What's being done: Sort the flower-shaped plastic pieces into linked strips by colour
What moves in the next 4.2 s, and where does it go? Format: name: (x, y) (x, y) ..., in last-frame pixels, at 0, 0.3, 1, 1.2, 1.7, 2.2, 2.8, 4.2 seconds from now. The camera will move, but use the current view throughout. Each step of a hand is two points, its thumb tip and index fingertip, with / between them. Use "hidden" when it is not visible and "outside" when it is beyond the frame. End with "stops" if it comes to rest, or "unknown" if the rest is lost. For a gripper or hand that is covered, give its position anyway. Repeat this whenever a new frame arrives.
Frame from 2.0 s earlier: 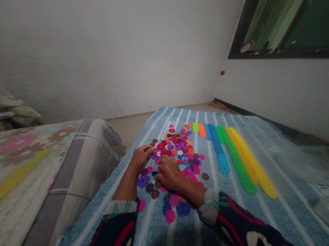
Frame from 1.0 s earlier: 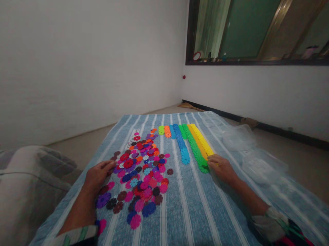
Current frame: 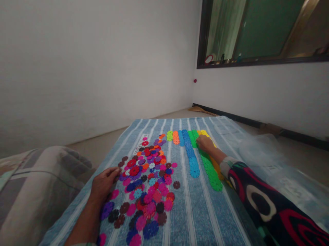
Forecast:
pile of mixed-colour plastic flower pieces: (145, 188) (145, 188) (145, 188) (145, 188) (150, 185) (149, 182) (146, 178) (145, 182)
purple plastic flower piece: (107, 209) (107, 209) (107, 209) (112, 214) hidden hidden (129, 203) (129, 203)
left hand: (118, 169)/(119, 170) (121, 171)/(122, 172) (108, 182)/(109, 183) (113, 211)/(113, 202) (138, 194)/(134, 185) (155, 197)/(157, 188) (180, 184)/(180, 176) (175, 201)/(176, 192)
right hand: (198, 142)/(198, 144) (193, 161)/(192, 164) (175, 192)/(173, 194) (177, 190)/(174, 190) (176, 189)/(173, 190) (177, 188)/(173, 188) (180, 182)/(176, 178) (180, 184)/(176, 184)

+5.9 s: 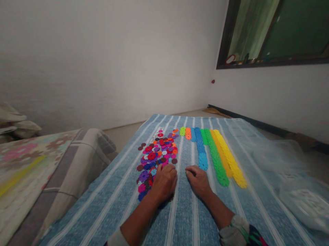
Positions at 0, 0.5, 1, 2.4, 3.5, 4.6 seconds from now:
pile of mixed-colour plastic flower pieces: (158, 160) (158, 161) (155, 170) stops
left hand: (174, 175)/(176, 177) (173, 170)/(176, 166) (148, 156)/(150, 155) (140, 156)/(143, 157) stops
right hand: (187, 172)/(183, 172) (188, 172)/(184, 173) (188, 173)/(185, 173) (172, 172)/(171, 166) stops

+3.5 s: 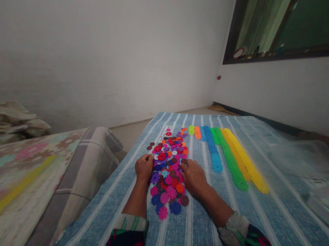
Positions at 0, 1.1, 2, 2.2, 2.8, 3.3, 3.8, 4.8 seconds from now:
purple plastic flower piece: hidden hidden hidden hidden (185, 168) (187, 162) (187, 163) (178, 166)
purple plastic flower piece: (155, 178) (155, 178) (155, 178) (155, 178) (155, 178) (155, 178) (155, 178) (175, 166)
left hand: (152, 156)/(154, 157) (152, 156)/(154, 157) (153, 156)/(154, 156) (153, 157)/(155, 157) (153, 156)/(155, 156) (150, 158)/(151, 161) (156, 180)/(149, 180) (174, 164)/(171, 166)
right hand: (182, 172)/(181, 168) (183, 172)/(181, 165) (182, 172)/(181, 168) (182, 172)/(181, 170) (184, 171)/(187, 169) (189, 161)/(194, 162) (189, 161)/(193, 163) (180, 165)/(184, 165)

